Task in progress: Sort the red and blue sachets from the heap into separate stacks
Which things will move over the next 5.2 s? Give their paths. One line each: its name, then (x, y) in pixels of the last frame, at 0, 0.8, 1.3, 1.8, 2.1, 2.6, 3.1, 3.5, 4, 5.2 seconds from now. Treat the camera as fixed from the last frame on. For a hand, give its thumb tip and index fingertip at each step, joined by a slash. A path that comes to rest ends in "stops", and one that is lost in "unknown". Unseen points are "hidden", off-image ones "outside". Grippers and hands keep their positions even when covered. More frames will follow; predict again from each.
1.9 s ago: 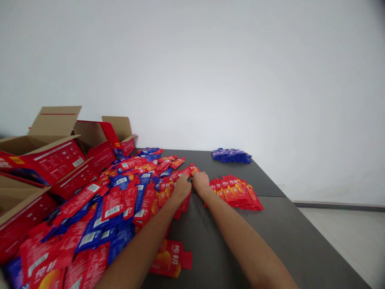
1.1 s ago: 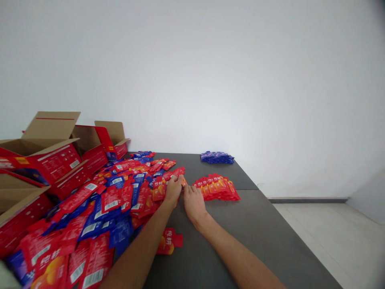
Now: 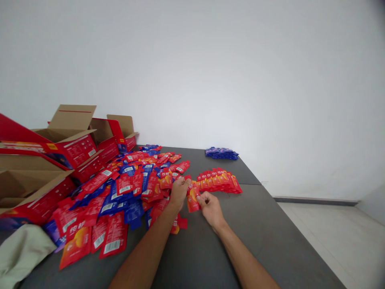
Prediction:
red sachet: (192, 195) (191, 198) (195, 193) (203, 204) (204, 204) (209, 194) (218, 173) hidden hidden hidden
stack of red sachets: (219, 181) (219, 181) (219, 181) (219, 181) (219, 181) (219, 181) (221, 181) (220, 180) (218, 180) (211, 172)
left hand: (191, 179)/(190, 184) (193, 182)/(193, 184) (193, 180)/(191, 185) (204, 189)/(205, 193) (203, 189)/(202, 193) (205, 192)/(204, 193) (220, 170)/(219, 172) (217, 173)/(218, 175) (216, 195)/(216, 176) (208, 178)/(211, 168)
right hand: (198, 195)/(200, 203) (191, 205)/(190, 208) (195, 199)/(194, 203) (212, 189)/(209, 191) (212, 188)/(210, 192) (219, 186)/(217, 185) (238, 179)/(233, 176) (228, 183)/(227, 175) (222, 192)/(225, 175) (215, 180)/(217, 168)

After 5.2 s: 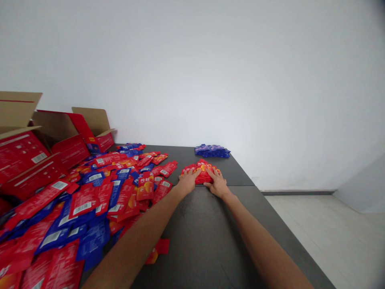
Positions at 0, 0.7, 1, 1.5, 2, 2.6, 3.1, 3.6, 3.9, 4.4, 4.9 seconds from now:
stack of red sachets: (201, 173) (189, 161) (183, 159) (177, 154) (178, 148) stops
left hand: (196, 182)/(200, 169) (181, 170)/(187, 158) (173, 166)/(180, 156) (168, 159)/(174, 150) (169, 152)/(175, 144) (171, 152)/(176, 142) (173, 161)/(175, 151) (175, 174)/(177, 164) (174, 183)/(174, 175) (162, 198)/(158, 184) (119, 210)/(123, 194)
right hand: (205, 184)/(207, 170) (196, 170)/(194, 158) (190, 167)/(187, 155) (183, 159)/(181, 149) (183, 153)/(181, 144) (181, 152)/(181, 141) (182, 159)/(180, 146) (184, 175)/(182, 160) (185, 184)/(183, 169) (182, 204)/(181, 190) (126, 211)/(121, 204)

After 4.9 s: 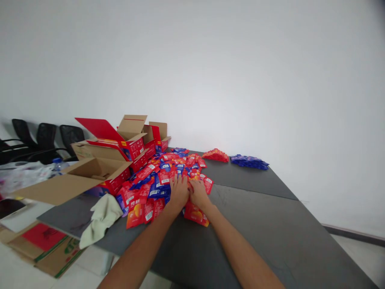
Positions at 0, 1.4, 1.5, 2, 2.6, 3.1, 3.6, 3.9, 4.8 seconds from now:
blue sachet: hidden hidden hidden (221, 178) (218, 189) (230, 192) (230, 194) (231, 193) (238, 200)
blue sachet: hidden hidden hidden (205, 170) (227, 185) stops
left hand: (186, 187)/(187, 178) (169, 177)/(174, 168) (172, 176)/(176, 166) (199, 175)/(200, 164) (212, 189)/(210, 179) (226, 205)/(227, 194) (217, 200)/(218, 195) (224, 203)/(228, 196) (218, 197)/(217, 196)
right hand: (191, 188)/(187, 184) (186, 189)/(179, 180) (191, 184)/(186, 177) (227, 182)/(224, 179) (232, 199)/(233, 192) (229, 210)/(226, 199) (234, 216)/(223, 201) (234, 209)/(227, 195) (240, 204)/(243, 198)

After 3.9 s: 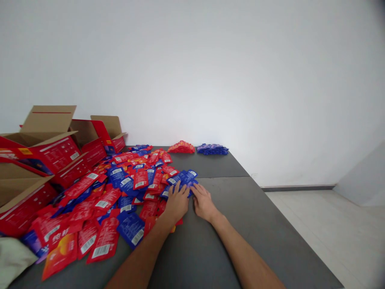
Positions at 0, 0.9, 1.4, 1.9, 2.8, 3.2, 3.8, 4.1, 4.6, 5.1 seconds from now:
blue sachet: (191, 186) (200, 191) (209, 183) (211, 181) (215, 182) (215, 182) (215, 182) (215, 182) (216, 181) (220, 180)
blue sachet: (189, 176) (189, 176) (189, 176) (191, 175) (191, 187) (193, 186) (198, 184) (205, 180) (209, 180) (213, 180)
left hand: (186, 197)/(191, 189) (180, 193)/(179, 192) (207, 191)/(209, 183) (200, 186)/(200, 180) (190, 194)/(194, 192) (190, 190)/(193, 184) (198, 190)/(196, 182) (203, 184)/(203, 179) (208, 186)/(210, 182) (206, 187)/(208, 179)
right hand: (196, 201)/(190, 188) (202, 194)/(205, 186) (213, 189)/(212, 180) (208, 193)/(204, 185) (204, 198)/(198, 185) (205, 190)/(198, 185) (207, 185)/(203, 184) (215, 191)/(212, 182) stops

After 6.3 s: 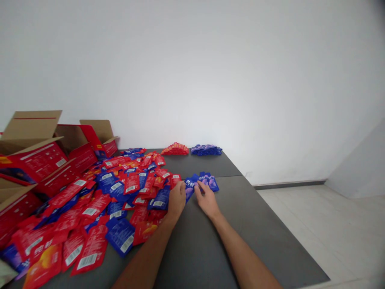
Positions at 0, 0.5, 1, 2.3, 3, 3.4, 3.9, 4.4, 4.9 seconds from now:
blue sachet: (190, 188) (193, 190) (197, 181) (201, 182) stops
blue sachet: hidden hidden (172, 202) (172, 202) (171, 193) (182, 193) (186, 190) (191, 193) (196, 183)
left hand: (183, 183)/(187, 188) (189, 193)/(189, 189) (197, 185)/(197, 181) (197, 194)/(196, 186) (183, 202)/(180, 192) (182, 192)/(184, 194) (176, 186)/(180, 186) (187, 198)/(187, 196) (198, 185)/(194, 182)
right hand: (197, 187)/(195, 183) (203, 185)/(202, 182) (209, 192)/(207, 185) (209, 190)/(205, 182) (190, 203)/(183, 194) (189, 204)/(186, 187) (195, 187)/(197, 182) (207, 184)/(206, 179) (204, 193)/(203, 181)

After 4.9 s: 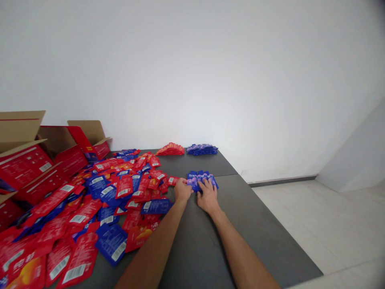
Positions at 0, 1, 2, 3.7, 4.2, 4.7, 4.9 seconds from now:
blue sachet: (205, 178) (205, 178) (205, 178) (205, 178) (204, 179) (209, 179) (213, 179)
blue sachet: (198, 180) (198, 180) (198, 180) (198, 180) (197, 180) (204, 180) (207, 180)
blue sachet: (192, 183) (191, 183) (191, 183) (191, 183) (193, 181) (198, 181) (202, 181)
blue sachet: (156, 207) (156, 207) (160, 207) hidden (185, 181) (190, 180) (194, 180)
red sachet: (174, 181) (171, 178) (165, 179) stops
left hand: (193, 185)/(190, 182) (178, 185)/(175, 181) (168, 212)/(171, 200) unknown
right hand: (200, 194)/(199, 181) (198, 193)/(195, 184) (191, 196)/(186, 190) (200, 190)/(200, 180) (198, 192)/(199, 182) (204, 191)/(204, 182) (207, 191)/(207, 182)

